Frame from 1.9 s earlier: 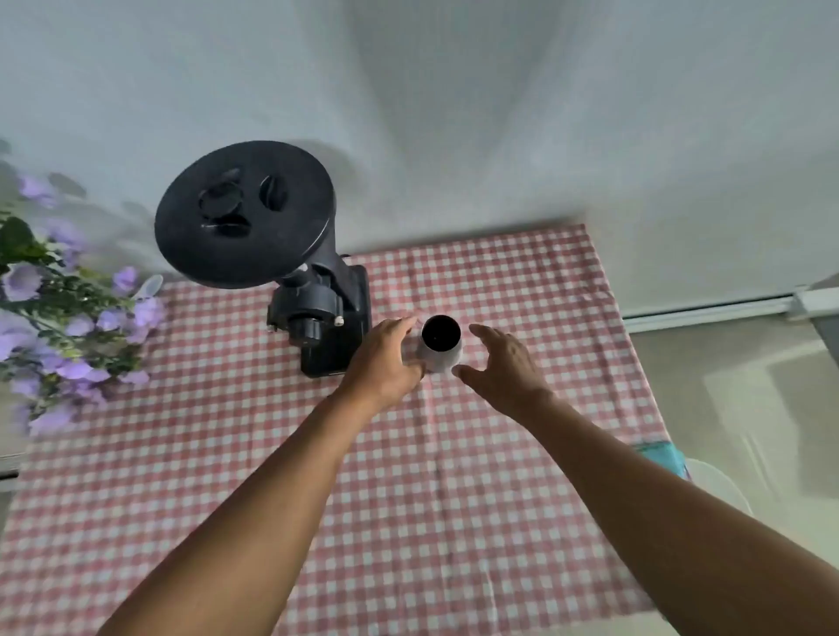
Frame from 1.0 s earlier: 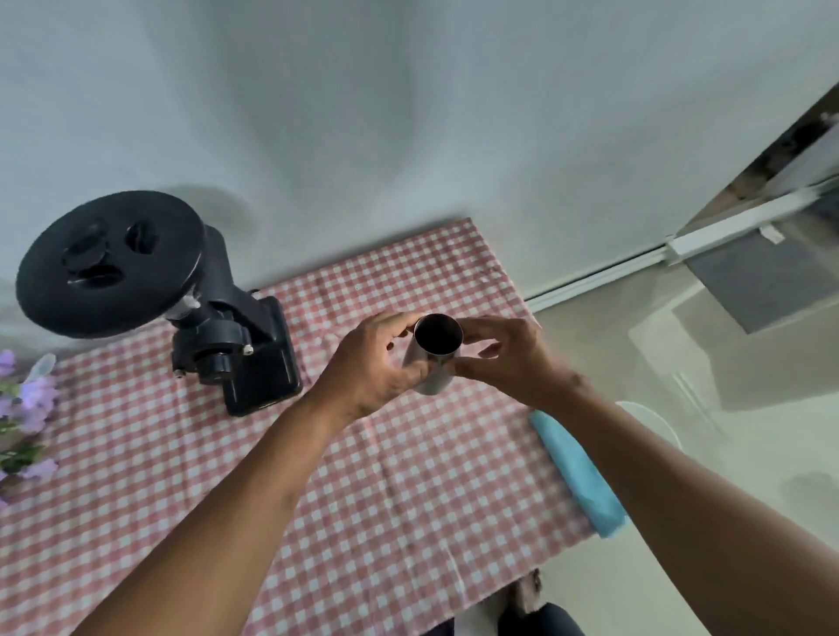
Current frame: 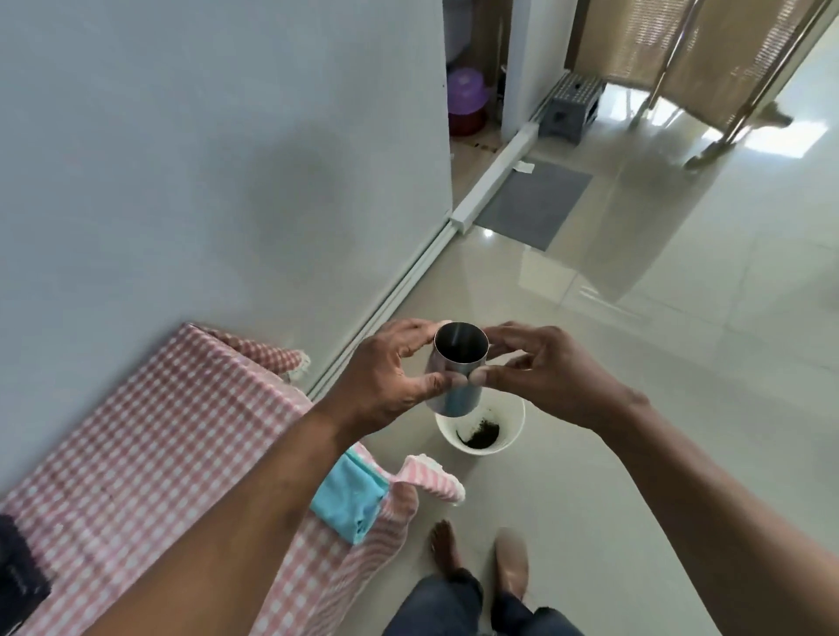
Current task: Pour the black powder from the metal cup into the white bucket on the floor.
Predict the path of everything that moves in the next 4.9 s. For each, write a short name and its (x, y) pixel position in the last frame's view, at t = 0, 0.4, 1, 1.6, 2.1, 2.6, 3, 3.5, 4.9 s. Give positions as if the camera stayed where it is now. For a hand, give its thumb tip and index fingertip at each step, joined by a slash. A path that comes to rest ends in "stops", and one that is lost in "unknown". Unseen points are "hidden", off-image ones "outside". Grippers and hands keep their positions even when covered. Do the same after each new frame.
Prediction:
metal cup: (458, 367) (493, 356) (486, 392) (473, 406) (480, 405) (485, 405) (494, 396) (495, 396) hidden
white bucket: (481, 417) (481, 417) (481, 417) (481, 405) (502, 401) stops
left hand: (464, 379)/(458, 327) (495, 364)/(493, 331) (494, 396)/(483, 382) (481, 407)/(470, 399) (492, 400)/(480, 395) (499, 400)/(484, 394) (494, 402)/(487, 388) stops
right hand: (476, 373)/(465, 342) (511, 361)/(502, 340) (533, 394)/(535, 390) (523, 412)/(524, 417) (543, 413)/(543, 417) (546, 412)/(547, 403) stops

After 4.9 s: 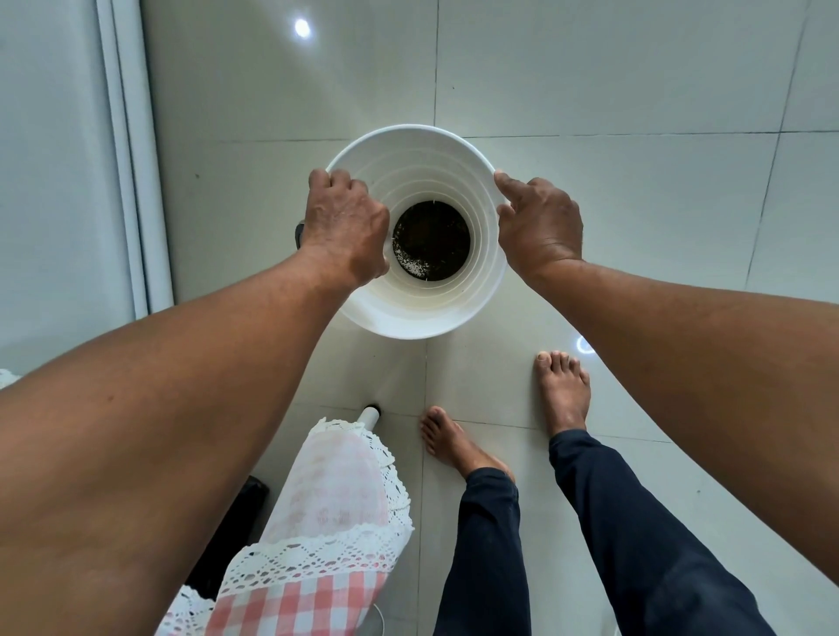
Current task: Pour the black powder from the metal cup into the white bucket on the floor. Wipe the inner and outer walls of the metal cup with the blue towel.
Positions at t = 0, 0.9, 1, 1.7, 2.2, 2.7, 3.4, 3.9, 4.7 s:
metal cup: hidden (304, 264) (227, 303) hidden hidden hidden outside hidden hidden
left hand: (384, 253)/(358, 226) (352, 297)/(290, 239) (292, 348)/(209, 254) unknown
right hand: (507, 201)/(498, 171) (448, 219)/(448, 170) (398, 281)/(393, 195) unknown

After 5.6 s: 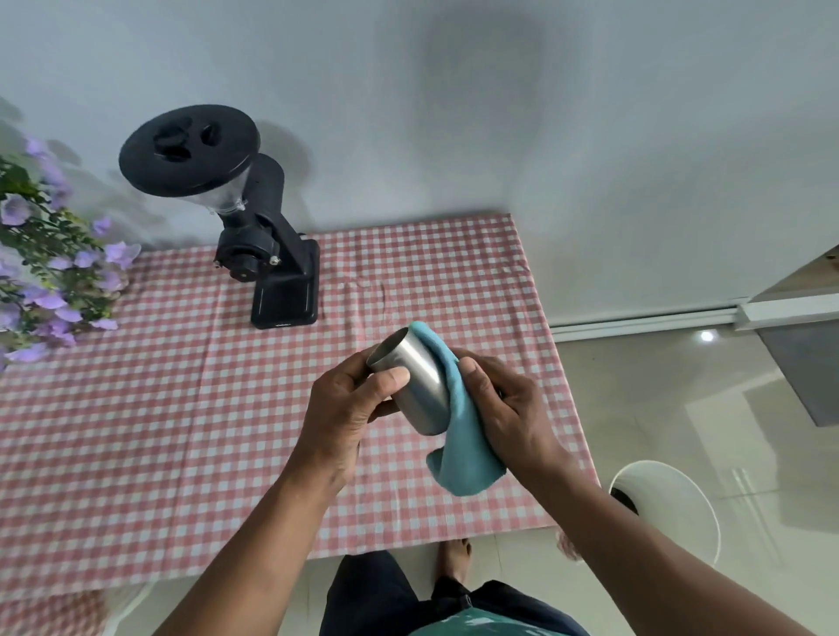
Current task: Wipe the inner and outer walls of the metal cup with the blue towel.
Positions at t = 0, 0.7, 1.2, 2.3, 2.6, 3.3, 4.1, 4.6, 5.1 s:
metal cup: (413, 380) (401, 370) (403, 371) (404, 366) (417, 364) (411, 373) (430, 375) (443, 378) (419, 373)
blue towel: (460, 420) (452, 409) (442, 406) (436, 391) (455, 390) (448, 397) (468, 404) (482, 407) (454, 400)
left hand: (401, 375)/(409, 353) (422, 377)/(421, 362) (420, 388)/(414, 363) (415, 371)/(417, 356) (424, 363)/(421, 347) (421, 379)/(414, 353) (438, 395)/(434, 365) (445, 397)/(439, 362) (436, 389)/(426, 362)
right hand: (469, 362)/(447, 349) (456, 400)/(452, 365) (451, 403)/(443, 364) (444, 372)/(444, 326) (472, 345)/(451, 314) (465, 353)/(445, 321) (489, 357)/(464, 326) (497, 353)/(463, 335) (468, 360)/(443, 333)

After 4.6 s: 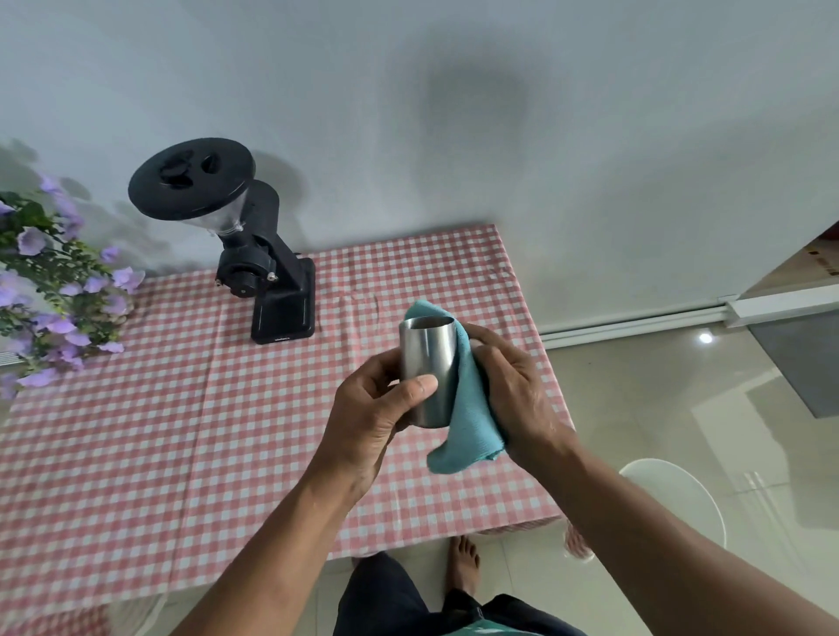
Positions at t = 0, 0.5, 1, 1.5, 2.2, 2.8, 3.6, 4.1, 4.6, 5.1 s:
metal cup: (429, 370) (407, 367) (404, 360) (423, 362) (428, 350) (427, 353) (401, 365) (408, 359) (415, 345) (411, 346)
blue towel: (467, 396) (440, 390) (441, 392) (463, 374) (466, 374) (457, 389) (464, 371) (463, 358) (474, 362) (465, 359)
left hand: (430, 386)/(426, 357) (422, 379)/(413, 357) (411, 368)/(410, 343) (435, 376)/(432, 356) (435, 363)/(427, 343) (438, 363)/(428, 353) (422, 378)/(403, 338) (432, 385)/(408, 329) (446, 371)/(424, 311) (441, 377)/(426, 322)
right hand: (478, 346)/(445, 330) (451, 352)/(427, 329) (452, 346)/(424, 331) (467, 326)/(436, 320) (473, 325)/(448, 316) (470, 347)/(457, 323) (457, 355)/(435, 316) (456, 362)/(445, 337) (459, 354)/(457, 337) (461, 360)/(453, 341)

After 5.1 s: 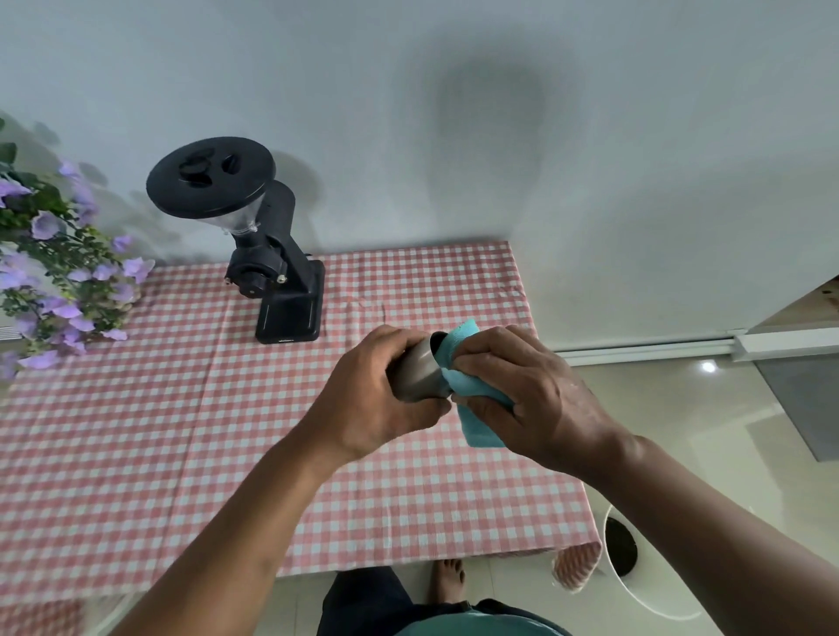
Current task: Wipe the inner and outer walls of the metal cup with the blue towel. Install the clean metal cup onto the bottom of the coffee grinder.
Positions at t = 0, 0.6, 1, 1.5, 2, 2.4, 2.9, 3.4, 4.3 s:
metal cup: (419, 368) (420, 377) (425, 373) (413, 392) (408, 402) (417, 400) (450, 389) (421, 410) (366, 409)
blue towel: (473, 387) (483, 404) (483, 402) (482, 417) (493, 410) (493, 417) (482, 438) (561, 482) (550, 445)
left hand: (448, 403)/(437, 345) (448, 411)/(440, 345) (445, 407)/(436, 341) (435, 410)/(432, 355) (430, 416)/(428, 365) (444, 415)/(432, 366) (459, 389)/(454, 358) (428, 414)/(420, 385) (372, 409)/(368, 383)
right hand: (470, 389)/(462, 367) (467, 394)/(462, 375) (464, 392)/(459, 371) (465, 401)/(454, 378) (488, 369)/(477, 351) (493, 371)/(472, 375) (492, 385)/(472, 352) (584, 434)/(569, 420) (395, 409)/(387, 380)

